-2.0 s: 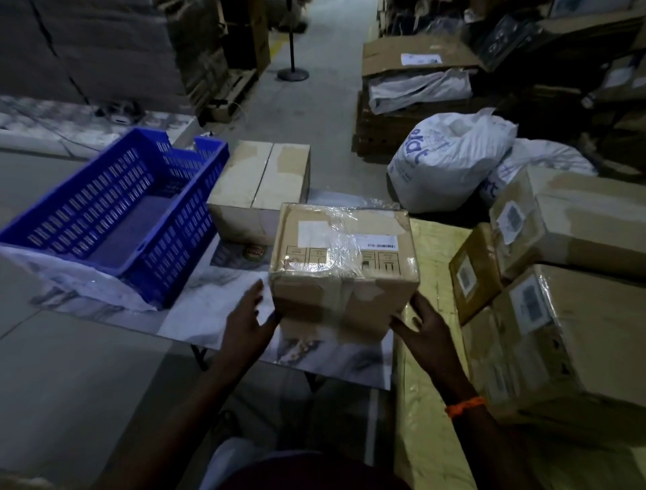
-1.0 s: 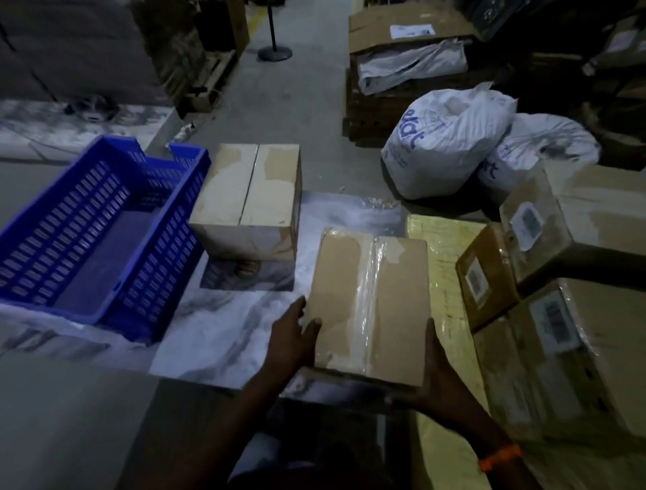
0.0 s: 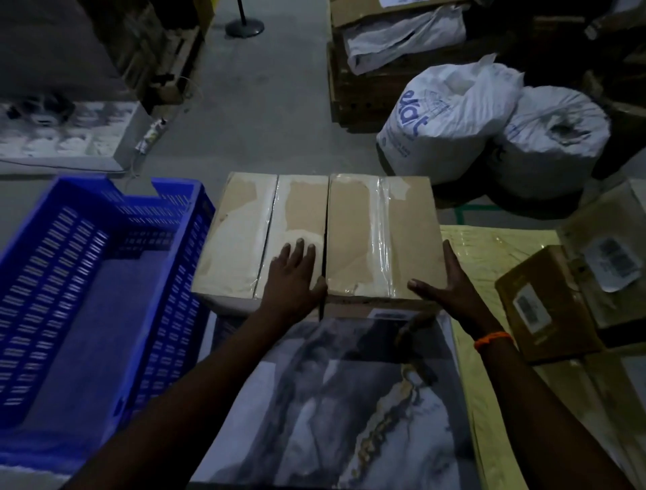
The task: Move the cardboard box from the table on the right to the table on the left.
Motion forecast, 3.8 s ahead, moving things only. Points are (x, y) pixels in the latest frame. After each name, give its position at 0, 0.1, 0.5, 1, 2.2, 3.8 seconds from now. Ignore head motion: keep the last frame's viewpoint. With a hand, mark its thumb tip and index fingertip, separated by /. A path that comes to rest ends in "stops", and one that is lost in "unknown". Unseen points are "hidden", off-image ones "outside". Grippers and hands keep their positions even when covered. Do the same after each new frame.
PICO cardboard box with torn patches: (621, 399) (621, 399) (621, 399) (621, 399) outside (335, 419)
left hand: (324, 277)/(310, 247) (324, 280)/(310, 251) (324, 303)/(327, 272) (336, 304)/(338, 288) outside (275, 487)/(247, 449)
right hand: (408, 283)/(444, 239) (408, 286)/(440, 239) (409, 296)/(437, 246) (429, 307)/(455, 277) outside (411, 444)/(419, 399)

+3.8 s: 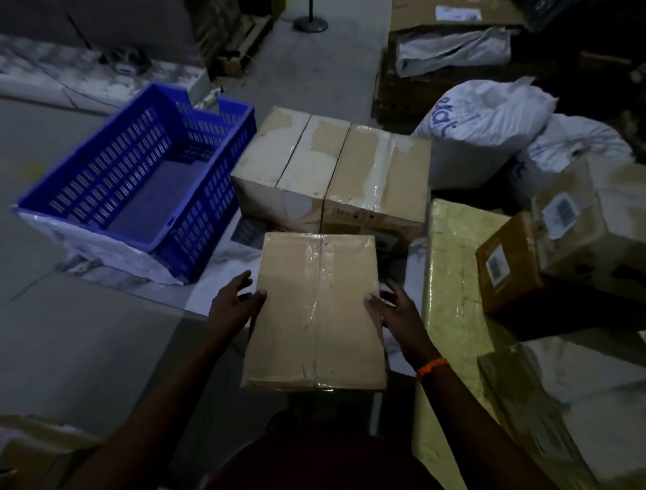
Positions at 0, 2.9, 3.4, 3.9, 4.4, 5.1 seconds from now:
PICO cardboard box with torn patches: (316, 310) (289, 306) (314, 316) (317, 317) (302, 269) (360, 294)
left hand: (265, 290)/(250, 271) (226, 301)/(230, 286) (243, 328)/(256, 321) (227, 266)/(248, 279) (201, 252)/(230, 259) (278, 304)/(285, 296)
right hand: (367, 296)/(382, 278) (353, 285)/(347, 270) (401, 286)/(372, 293) (377, 239)/(352, 256) (397, 234)/(369, 235) (450, 306)/(431, 293)

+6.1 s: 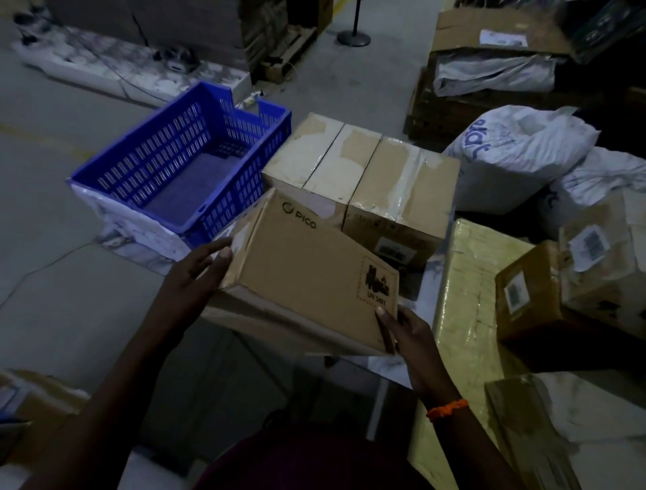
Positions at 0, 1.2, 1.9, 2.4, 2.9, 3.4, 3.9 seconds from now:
PICO cardboard box with torn patches: (308, 275) (327, 310) (340, 326) (343, 321) (368, 262) (364, 284) (365, 281)
left hand: (226, 247)/(235, 239) (233, 252)/(245, 256) (264, 318)/(267, 319) (283, 257)/(286, 267) (291, 249)/(287, 256) (291, 288)/(283, 279) (337, 283)/(333, 253)
right hand: (381, 311)/(378, 303) (436, 283)/(412, 289) (414, 352)/(413, 339) (414, 291)/(418, 280) (467, 272)/(458, 283) (436, 319)/(446, 309) (396, 292)/(408, 262)

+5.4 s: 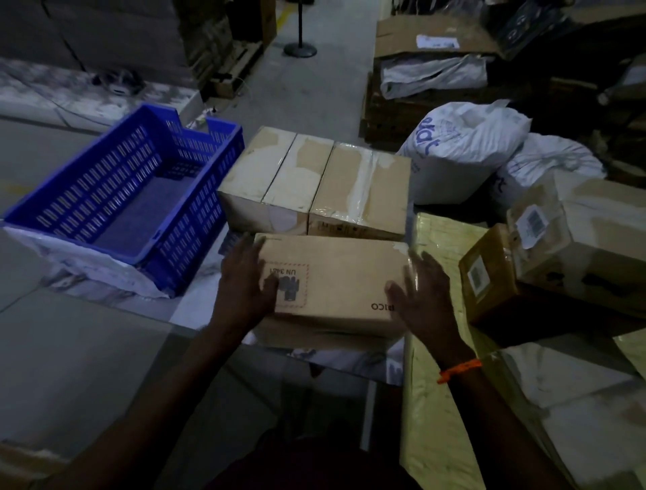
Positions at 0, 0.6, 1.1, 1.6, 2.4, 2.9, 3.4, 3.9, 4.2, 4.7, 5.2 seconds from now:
PICO cardboard box with torn patches: (331, 287) (322, 298) (319, 322) (318, 322) (318, 322) (318, 324) (326, 308) (338, 282) stops
left hand: (279, 277)/(269, 247) (225, 266)/(241, 268) (251, 353)/(242, 360) (313, 318)/(307, 289) (300, 386)/(304, 350) (267, 299)/(249, 280) (258, 269)/(253, 258) (267, 287)/(264, 278) (317, 288)/(311, 259) (325, 288)/(320, 261) (319, 316)/(315, 284)
right hand: (389, 283)/(409, 257) (420, 281)/(406, 283) (387, 350)/(395, 333) (321, 310)/(338, 281) (346, 373)/(347, 345) (372, 306)/(385, 289) (395, 274)/(401, 270) (410, 293)/(411, 295) (355, 286)/(376, 259) (348, 284)/(363, 256) (354, 313)/(362, 288)

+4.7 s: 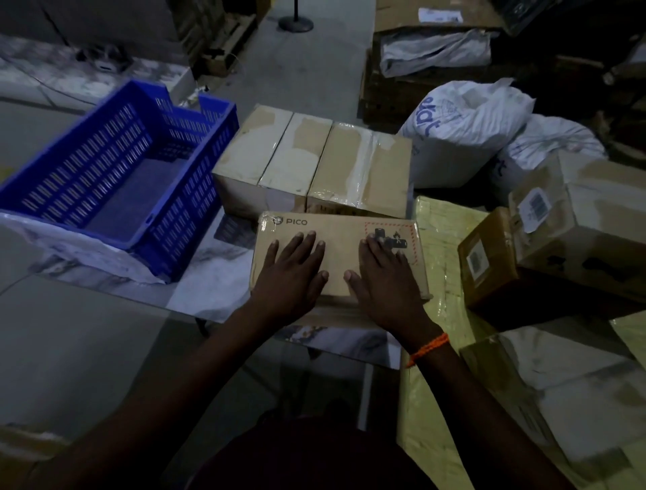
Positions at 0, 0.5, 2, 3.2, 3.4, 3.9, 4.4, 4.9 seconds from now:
PICO cardboard box with torn patches: (339, 267) (339, 267) (328, 291) (330, 293) (330, 293) (328, 296) (337, 269) (341, 271)
left hand: (325, 273)/(319, 245) (318, 302)/(314, 269) (284, 301)/(267, 270) (306, 347)/(307, 318) (295, 312)/(293, 293) (279, 271)/(266, 256) (259, 243)/(262, 247) (269, 267)/(260, 267)
right hand: (348, 269)/(363, 240) (354, 298)/(362, 273) (368, 312)/(393, 284) (344, 344)/(349, 319) (366, 319)/(369, 301) (382, 279)/(386, 271) (428, 258)/(413, 265) (431, 273)/(422, 274)

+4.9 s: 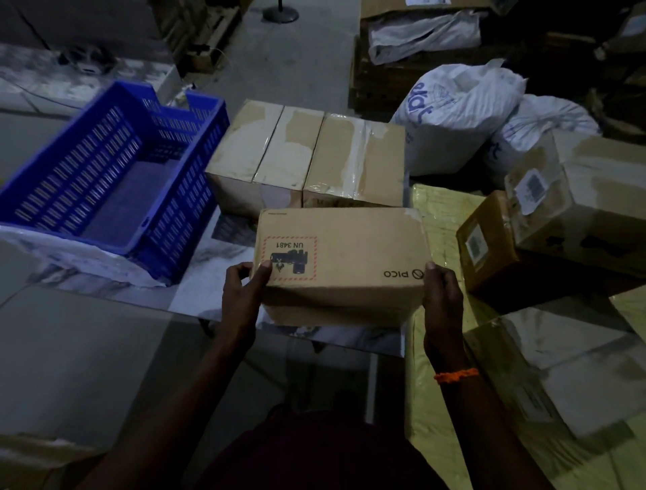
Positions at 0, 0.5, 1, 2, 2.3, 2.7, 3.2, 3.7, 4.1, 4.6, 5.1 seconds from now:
PICO cardboard box with torn patches: (341, 264) (289, 240) (307, 252) (313, 248) (313, 248) (313, 248) (315, 254) (319, 286) (295, 293) (289, 307) (306, 289)
left hand: (269, 264)/(260, 265) (204, 255)/(200, 236) (220, 229)/(238, 223) (302, 250)/(300, 225) (291, 289)/(295, 257) (293, 291)/(295, 259) (259, 220)/(262, 218) (232, 245)/(248, 268) (234, 334)/(243, 288) (240, 303)/(228, 288) (232, 241)/(244, 243)
right hand: (431, 261)/(422, 263) (337, 249)/(382, 233) (354, 248)/(366, 226) (331, 243)/(345, 217) (342, 281)/(343, 254) (343, 280)/(342, 257) (392, 200)/(367, 223) (398, 213)/(365, 237) (376, 274)/(353, 291) (342, 274)/(346, 269) (379, 244)/(375, 239)

